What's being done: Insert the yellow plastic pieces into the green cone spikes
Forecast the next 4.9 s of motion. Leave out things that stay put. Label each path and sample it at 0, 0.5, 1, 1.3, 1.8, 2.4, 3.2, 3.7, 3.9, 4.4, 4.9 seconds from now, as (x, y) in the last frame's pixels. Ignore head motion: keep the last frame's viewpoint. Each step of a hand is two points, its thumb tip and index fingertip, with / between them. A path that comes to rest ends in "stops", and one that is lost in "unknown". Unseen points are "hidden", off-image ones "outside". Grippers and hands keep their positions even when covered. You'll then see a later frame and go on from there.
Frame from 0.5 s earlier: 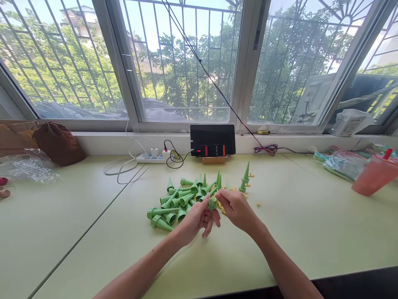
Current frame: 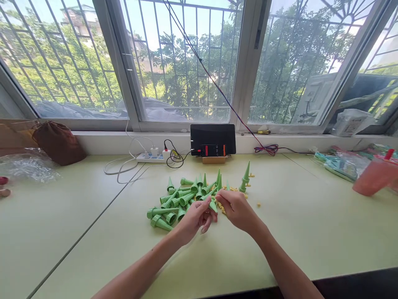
green cone spike: (213, 205) (216, 211) (211, 204) (214, 199) (213, 203) (213, 205) (213, 204) (216, 195) (215, 197) (214, 206) (217, 207)
left hand: (212, 196)/(215, 219) (219, 207)/(214, 208) (219, 209)/(213, 203) (217, 205)/(211, 200) (207, 193)/(221, 223) (210, 197)/(216, 217) (214, 210)/(214, 208) (217, 203)/(213, 204) (212, 194)/(217, 215) (214, 198)/(216, 215) (219, 209)/(215, 208)

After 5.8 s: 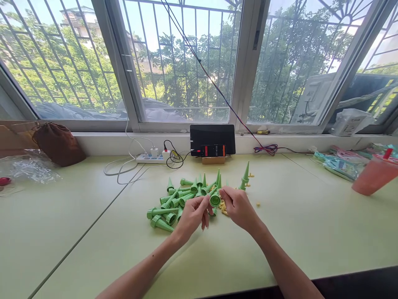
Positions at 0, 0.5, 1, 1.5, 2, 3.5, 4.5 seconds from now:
left hand: (211, 197)/(213, 212) (214, 201)/(214, 218) (218, 210)/(212, 217) (214, 211)/(219, 207) (209, 206)/(219, 198) (213, 206)/(216, 203) (217, 205)/(213, 219)

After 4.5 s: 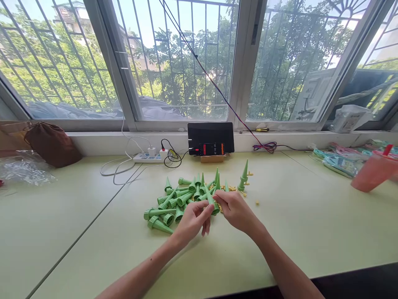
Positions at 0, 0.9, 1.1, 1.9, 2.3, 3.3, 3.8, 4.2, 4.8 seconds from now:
green cone spike: (211, 201) (210, 196) (211, 196) (216, 212) (216, 217) (215, 220) stops
yellow plastic valve piece: hidden (215, 203) (215, 204) (223, 217) (222, 221) stops
left hand: (215, 205)/(212, 219) (215, 205)/(213, 210) (215, 205)/(214, 212) (219, 216)/(221, 209) (225, 226)/(220, 221) (215, 210)/(208, 223) (214, 210)/(205, 222) (214, 209)/(205, 222) (212, 208)/(213, 210)
right hand: (216, 197)/(226, 205) (212, 205)/(223, 210) (214, 204)/(225, 210) (225, 185)/(233, 198) (225, 196)/(228, 205) (224, 206)/(224, 209) (223, 207)/(223, 210) (222, 206)/(223, 209) (218, 197)/(218, 202)

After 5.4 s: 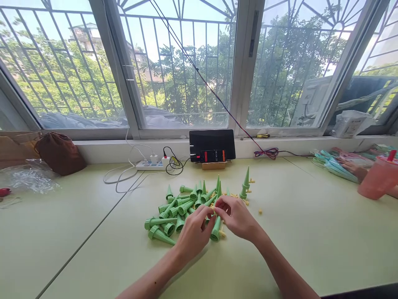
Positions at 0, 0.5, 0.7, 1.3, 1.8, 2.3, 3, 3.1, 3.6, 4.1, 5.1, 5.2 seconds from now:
green cone spike: (216, 229) (216, 229) (216, 229) (216, 229) (216, 229) (216, 229) (216, 229) (216, 229) (218, 227) (218, 232) (206, 208) (206, 208)
yellow plastic valve piece: (222, 233) (222, 233) (222, 233) (222, 233) (222, 233) (222, 233) (222, 233) (222, 233) (224, 235) (224, 235) (211, 206) (211, 206)
small yellow plastic piece: (213, 208) (213, 205) (213, 205) (213, 204) (213, 205) (212, 205) (219, 195) (219, 195) (219, 196) stops
left hand: (214, 215)/(215, 220) (216, 218)/(221, 216) (214, 216)/(218, 215) (210, 210)/(212, 212) (210, 209)/(212, 215) (210, 209)/(211, 216) (216, 220)/(215, 221) (218, 223)/(216, 221) (220, 230)/(221, 223) (220, 237)/(230, 226) (213, 211)/(212, 200) (213, 211)/(212, 199)
right hand: (216, 207)/(215, 213) (216, 205)/(218, 212) (218, 203)/(219, 210) (218, 202)/(219, 211) (217, 206)/(215, 211) (217, 205)/(218, 214) (222, 196)/(221, 204) stops

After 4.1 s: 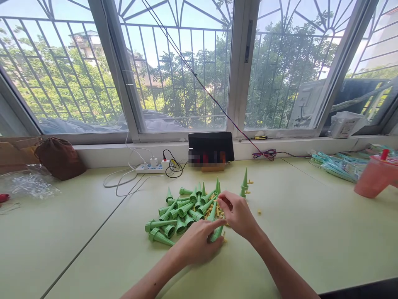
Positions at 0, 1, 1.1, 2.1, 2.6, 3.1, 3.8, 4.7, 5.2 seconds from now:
green cone spike: (217, 233) (206, 209) stops
yellow plastic valve piece: (223, 235) (211, 207) stops
small yellow plastic piece: (218, 199) (217, 200) (217, 200) (214, 206) stops
left hand: (220, 239)/(230, 228) (213, 213)/(212, 201) (213, 213)/(211, 201) (212, 215)/(212, 203) stops
right hand: (220, 199)/(219, 206) (219, 199)/(218, 206) (219, 199)/(218, 206) (217, 204)/(215, 209) (216, 207)/(214, 212) (216, 206)/(215, 213) (215, 205)/(222, 217) (214, 205)/(218, 214) (216, 205)/(218, 215)

